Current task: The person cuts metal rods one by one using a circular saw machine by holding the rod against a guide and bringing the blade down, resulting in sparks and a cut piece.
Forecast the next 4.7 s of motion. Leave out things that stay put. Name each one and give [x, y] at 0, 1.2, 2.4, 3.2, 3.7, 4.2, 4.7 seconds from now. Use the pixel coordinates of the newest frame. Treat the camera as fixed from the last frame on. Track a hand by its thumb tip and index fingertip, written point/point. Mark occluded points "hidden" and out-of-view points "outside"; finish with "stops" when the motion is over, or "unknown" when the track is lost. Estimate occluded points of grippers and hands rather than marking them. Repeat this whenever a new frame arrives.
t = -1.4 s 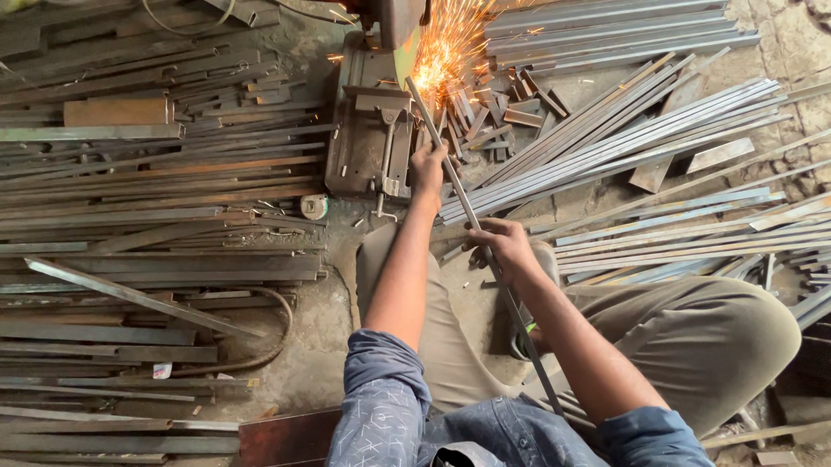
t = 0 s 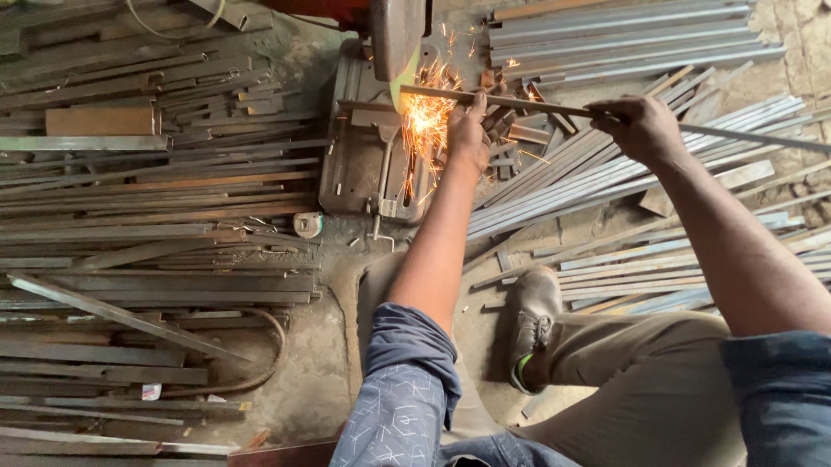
thin grey square metal rod: [623, 119] outside [489, 295] [587, 196] [654, 150] [691, 249] [817, 380]
left hand: [481, 93]/[485, 95] [774, 398]/[759, 404] [436, 161]/[444, 172] [463, 125]/[471, 129] [472, 118]/[483, 112] [496, 171]/[496, 173] [509, 219]/[497, 195]

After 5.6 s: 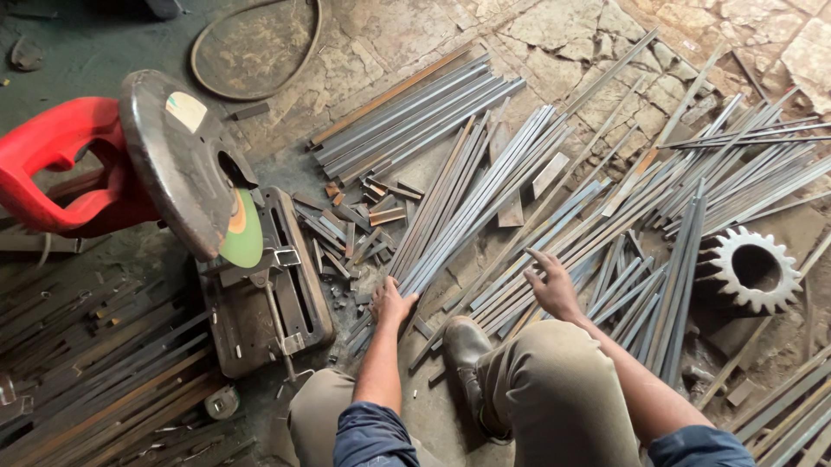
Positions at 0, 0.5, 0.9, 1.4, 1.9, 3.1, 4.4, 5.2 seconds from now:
thin grey square metal rod: hidden [461, 234] [538, 236] [445, 324] [418, 371] [456, 217] [597, 289] [431, 373]
left hand: [414, 299]/[394, 285] [415, 287]/[401, 298] [400, 311]/[382, 302] [357, 300]/[324, 284] [318, 289]/[321, 284] [318, 234]/[324, 229] [658, 411]/[664, 427] [315, 293]/[319, 291]
right hand: [526, 272]/[529, 248] [469, 251]/[464, 220] [471, 295]/[448, 263] [434, 319]/[411, 305] [376, 361]/[373, 351] [414, 228]/[411, 222] [444, 123]/[452, 130] [380, 350]/[377, 355]

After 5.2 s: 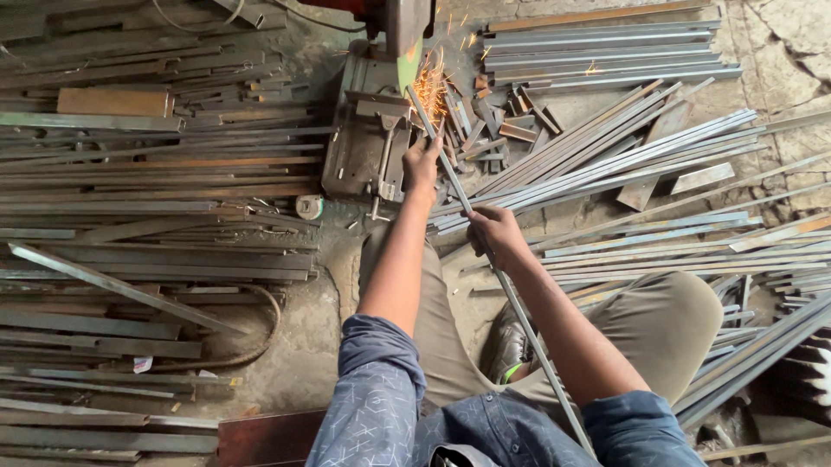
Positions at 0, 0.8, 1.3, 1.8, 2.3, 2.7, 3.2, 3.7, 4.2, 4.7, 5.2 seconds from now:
thin grey square metal rod: [493, 259] [482, 255] [479, 249] [494, 260] [765, 320] [759, 385] hidden hidden hidden hidden hidden
thin grey square metal rod: hidden hidden hidden hidden hidden hidden hidden [589, 202] [636, 149] [510, 233] [476, 246]
left hand: [439, 139]/[442, 140] [423, 135]/[437, 133] [424, 132]/[439, 132] [428, 129]/[441, 135] [435, 136]/[447, 152] [497, 185]/[489, 181] [484, 213]/[489, 206] [528, 252]/[534, 239] [591, 284]/[593, 261] [464, 147]/[460, 146] [451, 163]/[451, 152]
right hand: [470, 212]/[462, 217] [466, 222]/[452, 217] [462, 235]/[465, 207] [481, 239]/[484, 205] [774, 293]/[810, 274] [820, 350]/outside [727, 204]/[749, 181] [614, 166]/[644, 179] [656, 83]/[639, 85] [505, 218]/[492, 223] [481, 216]/[465, 233]

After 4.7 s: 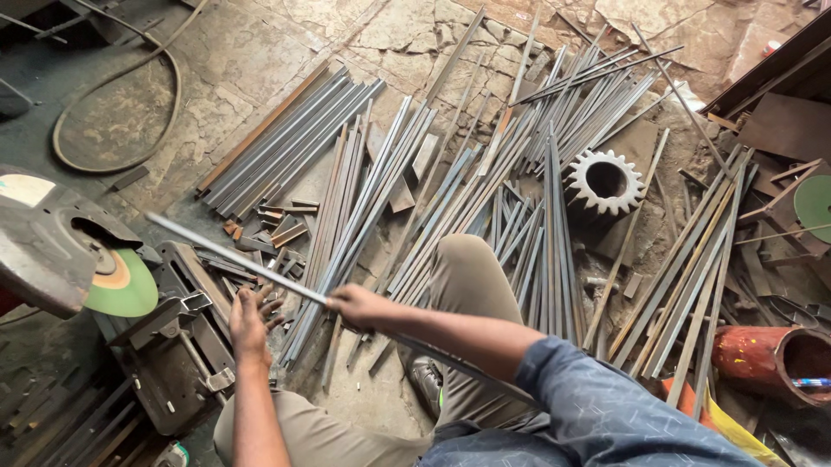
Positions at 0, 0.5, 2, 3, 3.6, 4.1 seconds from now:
thin grey square metal rod: [344, 309] [339, 336] [350, 340] [354, 342] [423, 197] [435, 219]
left hand: [242, 287]/[248, 281] [257, 297]/[253, 287] [231, 296]/[243, 293] [221, 296]/[244, 292] [324, 283]/[329, 294] [459, 302]/[468, 294]
right hand: [327, 304]/[325, 314] [315, 316]/[317, 339] [320, 330]/[320, 328] [329, 342]/[320, 328] [370, 235]/[351, 232] [351, 138]/[339, 139]

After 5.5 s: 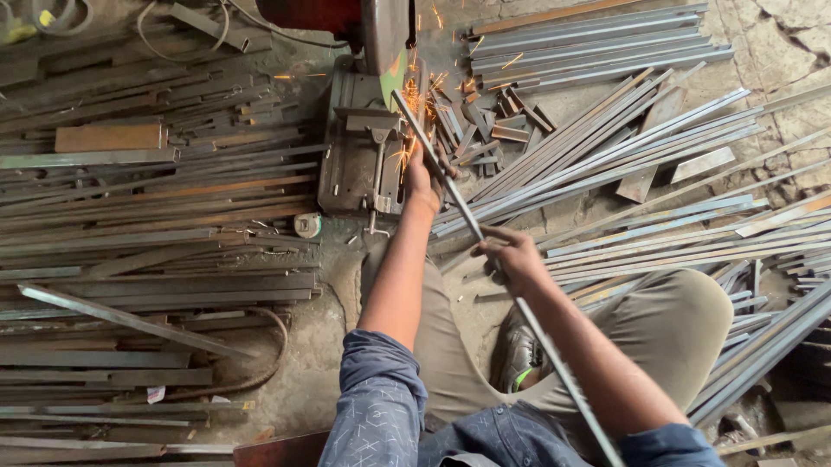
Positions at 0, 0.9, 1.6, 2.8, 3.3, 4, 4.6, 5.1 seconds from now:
thin grey square metal rod: [497, 266] [605, 116] [644, 247] [777, 312] stops
thin grey square metal rod: hidden hidden hidden [605, 171] [671, 136] [575, 264] [479, 272] [478, 271]
left hand: [420, 140]/[436, 150] [463, 104]/[465, 100] [507, 164]/[509, 159] [487, 215]/[483, 209] [516, 218]/[491, 226] [459, 162]/[471, 155] [431, 166]/[436, 166] [432, 160]/[434, 164]
right hand: [483, 243]/[478, 226] [588, 120]/[587, 110] [647, 256]/[643, 256] [700, 287]/[728, 276] [720, 120]/[761, 114] [567, 227]/[557, 247] [475, 271]/[464, 266] [476, 275]/[479, 258]

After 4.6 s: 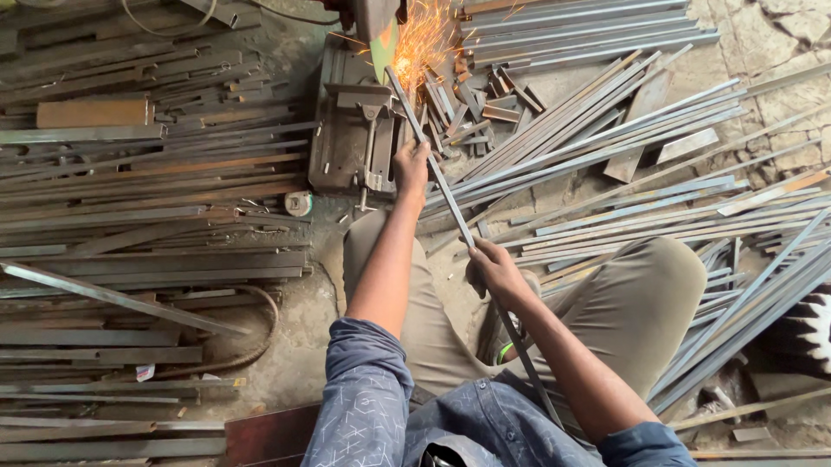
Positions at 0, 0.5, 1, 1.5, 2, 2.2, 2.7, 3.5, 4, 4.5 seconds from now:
thin grey square metal rod: [474, 249] [473, 248] [471, 247] [477, 258] [534, 255] [682, 210] [674, 180] [473, 244] [468, 243] [483, 223]
left hand: [427, 144]/[432, 144] [427, 137]/[429, 142] [421, 140]/[430, 136] [421, 139]/[428, 140] [473, 159]/[461, 173] [541, 213]/[523, 224] [627, 275]/[640, 277] [418, 129]/[423, 134] [404, 130]/[422, 132] [418, 114]/[423, 126]
right hand: [471, 248]/[460, 243] [471, 252]/[474, 235] [470, 254]/[467, 228] [471, 263]/[472, 233] [533, 263]/[518, 244] [669, 205]/[644, 196] [648, 49]/[625, 56] [456, 212]/[447, 220] [454, 213]/[449, 204] [467, 212]/[466, 188]

